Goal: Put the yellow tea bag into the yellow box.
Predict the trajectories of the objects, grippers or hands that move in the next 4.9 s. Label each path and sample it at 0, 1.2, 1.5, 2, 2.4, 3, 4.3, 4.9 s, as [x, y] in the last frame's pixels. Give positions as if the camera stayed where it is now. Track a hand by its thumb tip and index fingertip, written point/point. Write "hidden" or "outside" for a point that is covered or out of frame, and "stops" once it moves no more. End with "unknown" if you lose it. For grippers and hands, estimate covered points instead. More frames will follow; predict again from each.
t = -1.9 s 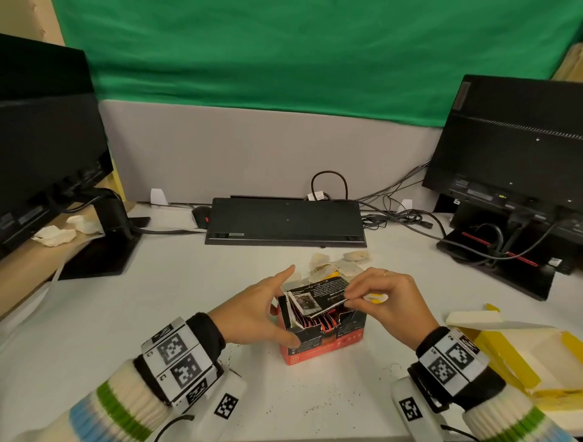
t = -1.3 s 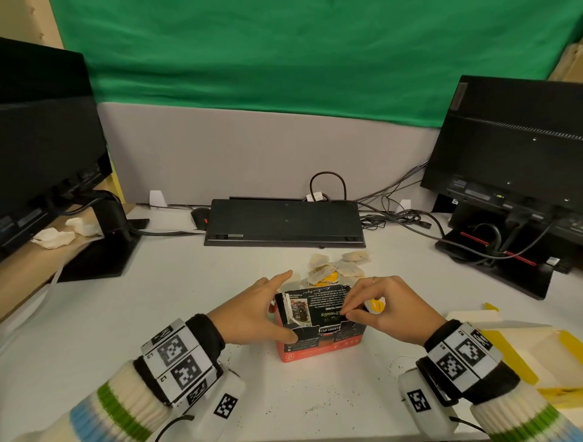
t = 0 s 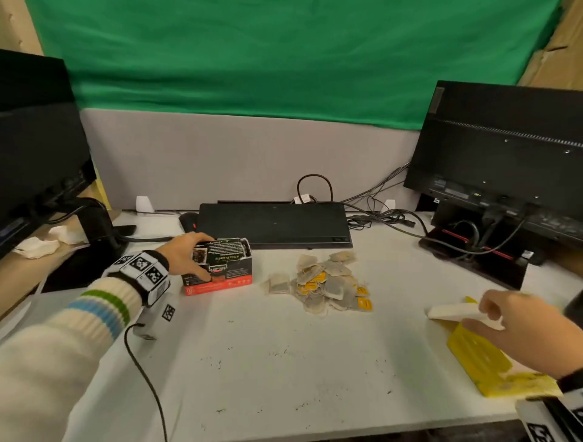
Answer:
yellow tea box: [492, 357] [267, 328] [229, 338] [228, 326] [200, 328] [210, 326] [226, 340] [230, 347]
pile of yellow-tagged tea bags: [324, 284] [324, 284] [324, 284] [301, 289] [310, 289] [328, 347] stops
left hand: [209, 280]/[212, 242] [224, 264]/[237, 248] [214, 311]/[225, 284] [210, 329]/[211, 318] [185, 322]/[195, 308] [198, 318]/[212, 303] [208, 322]/[212, 309] [207, 318]/[209, 310]
right hand: [459, 323]/[484, 320] [282, 348]/[240, 346] [235, 288]/[240, 292] [267, 283]/[286, 249] [285, 310]/[286, 286] [312, 270]/[322, 254] [319, 286]/[315, 275] [332, 304]/[326, 290]

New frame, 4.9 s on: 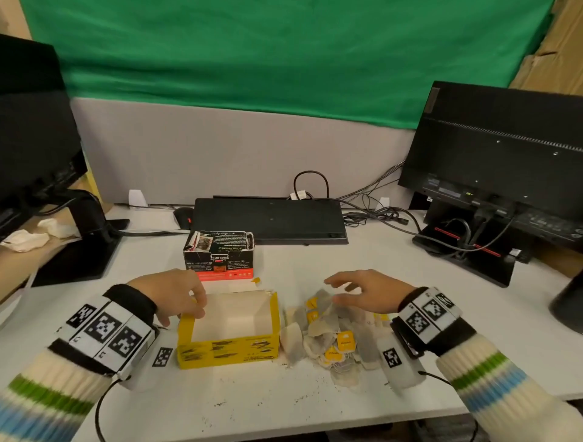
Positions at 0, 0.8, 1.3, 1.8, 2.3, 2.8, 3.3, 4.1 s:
bunch of yellow-tagged tea bags: hidden [310, 282] [307, 294] [302, 277] [294, 291] [297, 300] [292, 300] [285, 281]
left hand: [206, 312]/[208, 304] [318, 306]/[327, 264] [307, 290]/[309, 286] [293, 264]/[301, 261] [293, 275]/[298, 275] [299, 283]/[299, 286] [291, 283]/[297, 270] [277, 274]/[272, 277]
right hand: [330, 299]/[324, 284] [322, 270]/[324, 273] [309, 283]/[306, 279] [304, 323]/[292, 309] [314, 307]/[311, 308] [314, 295]/[312, 290] [343, 311]/[347, 315] [305, 286]/[304, 288]

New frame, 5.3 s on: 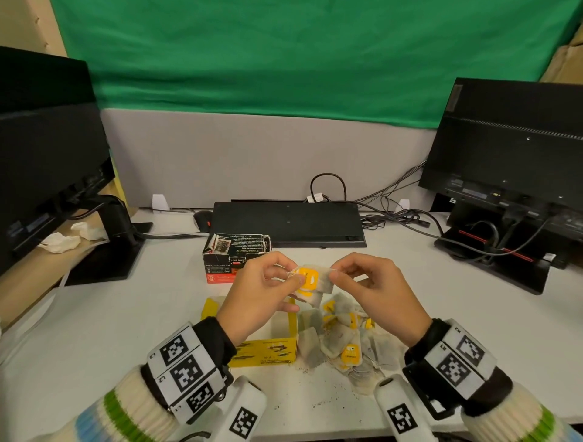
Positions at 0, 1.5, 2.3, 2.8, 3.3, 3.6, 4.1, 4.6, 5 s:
yellow tea box: [264, 338] [264, 338] [264, 338] [264, 338] [256, 373] [252, 378] [250, 380] [274, 360] [274, 360]
bunch of yellow-tagged tea bags: [311, 284] [306, 315] [289, 309] [253, 300] [236, 351] [208, 358] [202, 356] [200, 343] [231, 343]
left hand: [304, 277]/[299, 274] [307, 298]/[310, 294] [299, 287]/[294, 274] [241, 299]/[218, 273] [230, 326]/[242, 311] [240, 336]/[243, 316] [237, 333]/[235, 308] [215, 323]/[212, 319] [233, 299]/[228, 288]
right hand: [332, 272]/[330, 275] [347, 297]/[352, 300] [292, 292]/[295, 267] [269, 294]/[264, 288] [264, 329]/[254, 339] [253, 331]/[236, 341] [274, 360]/[255, 368] [338, 298]/[318, 289] [341, 322]/[336, 321]

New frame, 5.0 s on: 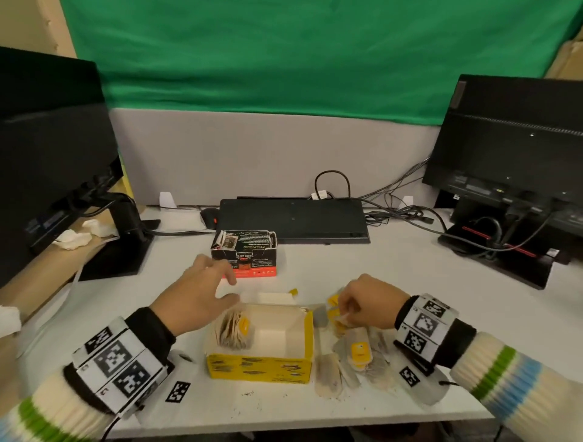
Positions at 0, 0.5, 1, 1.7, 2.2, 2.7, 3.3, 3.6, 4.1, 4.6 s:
bunch of yellow-tagged tea bags: hidden [364, 304] [352, 310] [319, 269] [309, 276] [334, 302] [325, 299] [290, 304] [272, 335] [254, 327]
left hand: [242, 293]/[237, 282] [342, 360]/[364, 356] [348, 300]/[348, 289] [312, 256]/[311, 257] [304, 260]/[306, 259] [328, 280]/[328, 288] [318, 286]/[315, 286] [288, 295]/[285, 292] [267, 314]/[263, 306] [263, 290]/[252, 274]
right hand: [347, 316]/[342, 315] [372, 306]/[373, 304] [360, 298]/[359, 293] [337, 382]/[322, 372] [358, 305]/[362, 313] [344, 297]/[339, 308] [336, 280]/[331, 281] [307, 307]/[303, 291] [286, 337]/[288, 332] [276, 324]/[280, 312]

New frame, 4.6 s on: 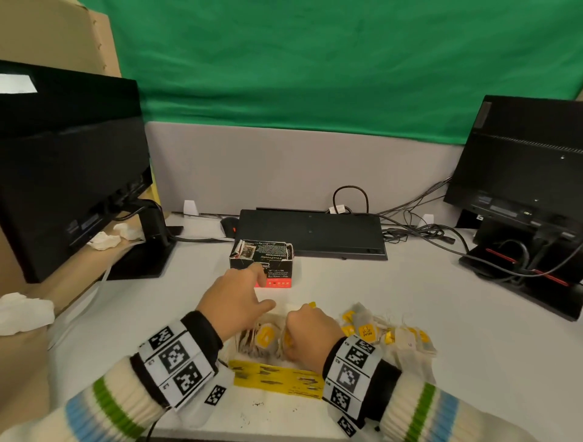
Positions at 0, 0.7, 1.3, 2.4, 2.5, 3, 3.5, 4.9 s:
bunch of yellow-tagged tea bags: [267, 337] [279, 339] [282, 339] [274, 328] [276, 330] [277, 343] hidden hidden
bunch of yellow-tagged tea bags: hidden hidden hidden hidden hidden hidden [383, 324] [357, 286]
left hand: [277, 300]/[268, 284] [281, 319]/[270, 317] [292, 311]/[275, 302] [279, 340]/[283, 308] [279, 341]/[282, 308] [297, 331]/[299, 282] [339, 310]/[346, 291] [350, 279]/[348, 279]
right hand: [289, 336]/[293, 324] [275, 348]/[294, 333] [290, 343]/[296, 339] [291, 337]/[280, 341] [300, 328]/[285, 333] [367, 379]/[356, 339] [376, 326]/[373, 318] [363, 288]/[370, 283]

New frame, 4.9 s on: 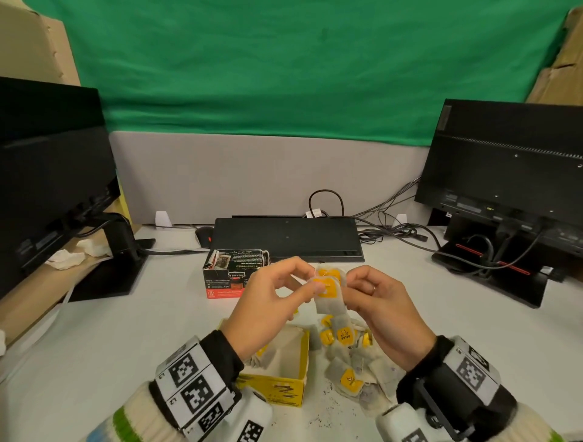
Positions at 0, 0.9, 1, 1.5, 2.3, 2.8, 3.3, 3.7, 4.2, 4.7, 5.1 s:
bunch of yellow-tagged tea bags: [329, 291] [316, 298] [316, 300] [320, 333] [311, 307] [287, 310] [280, 351] [277, 349] [281, 346] [278, 347] [290, 350]
left hand: [322, 284]/[319, 284] [311, 284]/[315, 280] [313, 286]/[316, 285] [327, 320]/[325, 313] [307, 292]/[302, 289] [282, 305]/[280, 306] [279, 339]/[271, 332] [277, 326]/[267, 322] [258, 358]/[269, 309] [263, 366]/[267, 317] [264, 366]/[270, 312]
right hand: [336, 292]/[342, 286] [345, 385]/[351, 367] [347, 378]/[350, 367] [349, 328]/[337, 308] [305, 322]/[303, 307] [293, 314]/[290, 303] [293, 344]/[287, 335] [287, 349]/[285, 334] [294, 355]/[286, 341] [291, 345]/[278, 353] [339, 332]/[320, 310]

